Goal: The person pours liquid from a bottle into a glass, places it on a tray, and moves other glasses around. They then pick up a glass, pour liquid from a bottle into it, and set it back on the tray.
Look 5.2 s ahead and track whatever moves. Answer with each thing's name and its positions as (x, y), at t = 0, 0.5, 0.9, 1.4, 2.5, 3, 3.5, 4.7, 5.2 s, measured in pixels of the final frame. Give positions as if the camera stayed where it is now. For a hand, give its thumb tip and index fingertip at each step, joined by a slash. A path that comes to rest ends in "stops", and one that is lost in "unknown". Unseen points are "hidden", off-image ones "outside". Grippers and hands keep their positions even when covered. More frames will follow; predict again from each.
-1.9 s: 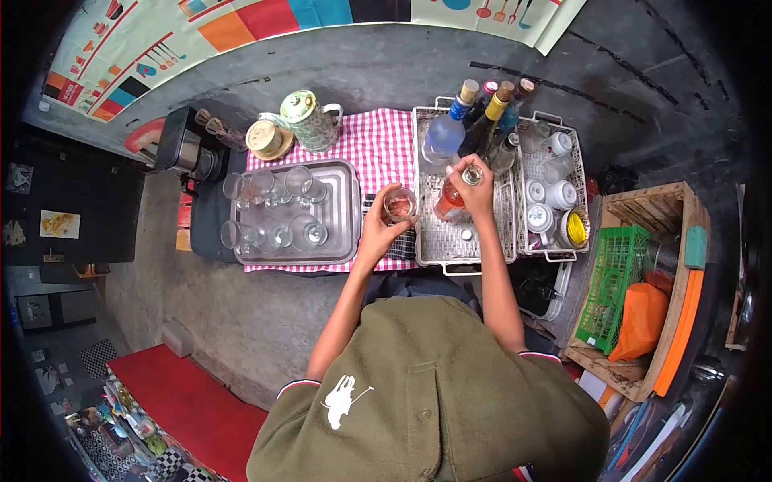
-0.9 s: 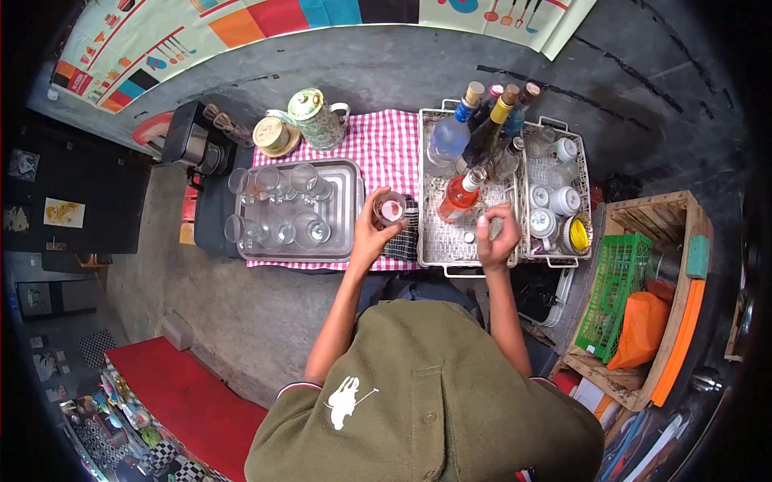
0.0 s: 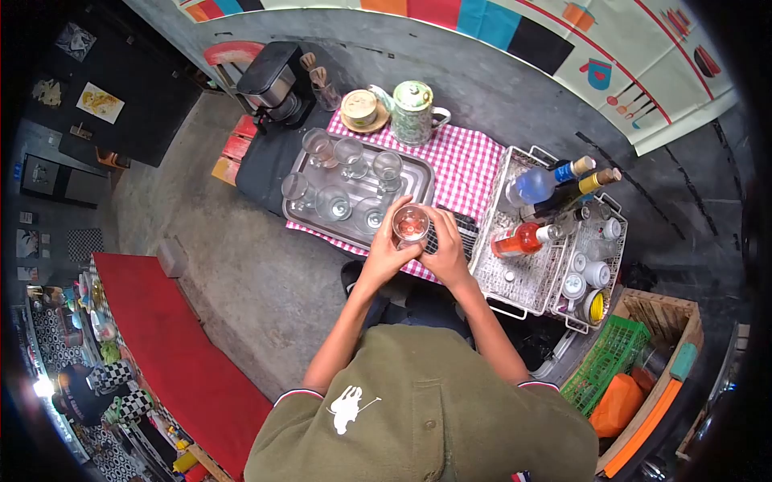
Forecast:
short clear glass: (410, 225) (330, 219) (294, 214) (296, 175) (318, 141) (305, 140) (268, 120) (257, 138) (257, 138)
tall clear glass: (320, 148) (320, 148) (320, 148) (320, 148) (320, 148) (308, 142) (274, 125) (260, 140) (262, 142)
left hand: (425, 244)/(410, 197) (336, 242)/(330, 190) (273, 238)/(275, 199) (267, 175)/(268, 158) (323, 163)/(324, 133) (310, 157)/(313, 127) (280, 142)/(282, 107) (266, 160)/(270, 122) (269, 159)/(271, 123)
right hand: (411, 246)/(422, 206) (327, 239)/(338, 201) (282, 225)/(302, 195) (285, 188)/(306, 159) (304, 149)/(330, 132) (291, 147)/(318, 130) (252, 134)/(279, 111) (246, 152)/(267, 125) (247, 151)/(268, 125)

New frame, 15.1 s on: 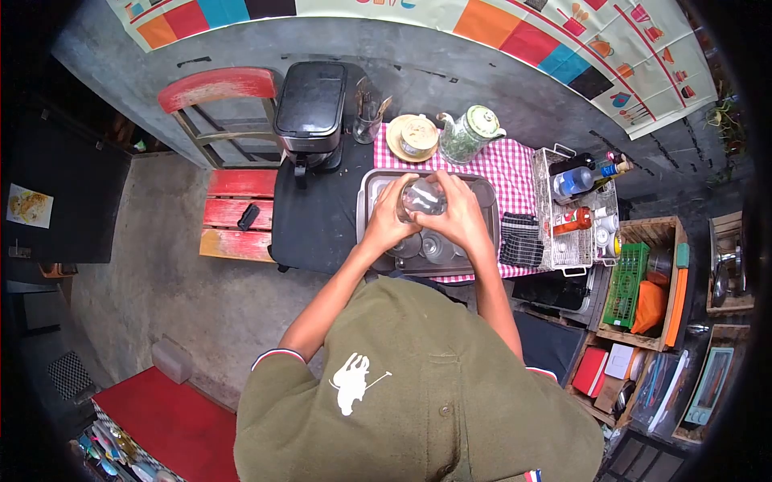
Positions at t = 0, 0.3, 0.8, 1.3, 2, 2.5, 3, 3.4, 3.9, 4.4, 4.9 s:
short clear glass: (425, 198) (423, 197) (428, 195) (434, 181) (451, 180) (457, 194) (463, 208) (464, 211) (471, 213) (473, 218) (477, 229)
tall clear glass: (406, 205) (405, 205) (408, 203) (409, 199) (405, 183) stops
right hand: (417, 217)/(430, 182) (415, 218)/(429, 184) (418, 206)/(437, 184) (424, 180)/(442, 171) (444, 187)/(451, 163) (450, 204)/(463, 184) (453, 215)/(466, 197) (453, 217)/(468, 198) (462, 222)/(476, 205) (466, 227)/(481, 209) (467, 236)/(483, 219)

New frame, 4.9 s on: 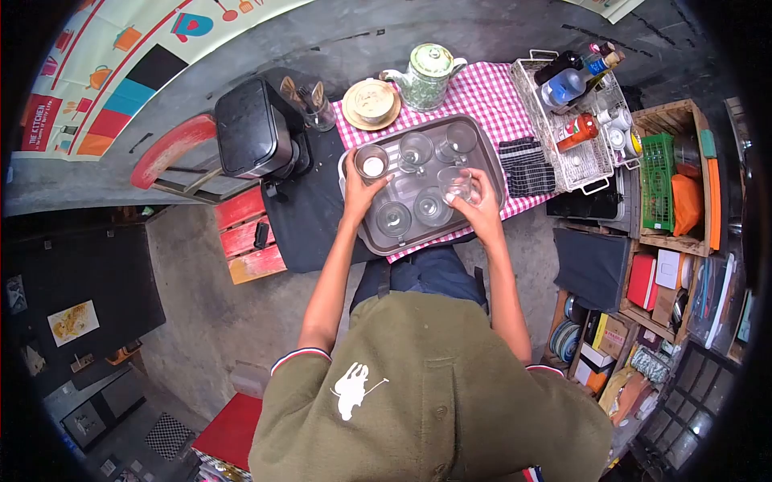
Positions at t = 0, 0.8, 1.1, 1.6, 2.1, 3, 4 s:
bottle of red liquid: (580, 131) (580, 131) (580, 131) (580, 131) (580, 131) (574, 133) (608, 172)
short clear glass: (457, 186) (476, 177) (526, 166) (562, 156) (569, 138) (565, 142) (583, 149)
left hand: (391, 178)/(355, 148) (473, 212)/(456, 164) (527, 183)/(514, 143) (574, 168)/(555, 142) (575, 152)/(566, 123) (571, 157)/(562, 127) (591, 164)/(579, 130)
right hand: (447, 198)/(462, 172) (468, 199)/(480, 161) (523, 182)/(529, 151) (588, 163)/(582, 147) (593, 119)/(599, 109) (590, 108)/(590, 112) (611, 140)/(606, 136)

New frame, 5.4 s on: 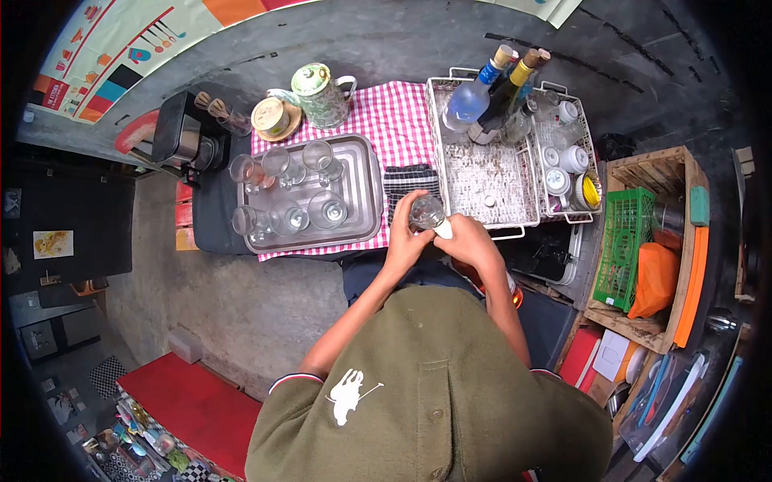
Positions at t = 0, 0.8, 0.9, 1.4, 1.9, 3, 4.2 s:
left hand: (430, 232)/(424, 193) (431, 236)/(430, 198) (433, 235)/(430, 198) (434, 235)/(433, 199) (435, 234)/(433, 197) (434, 237)/(433, 201) (435, 240)/(435, 204)

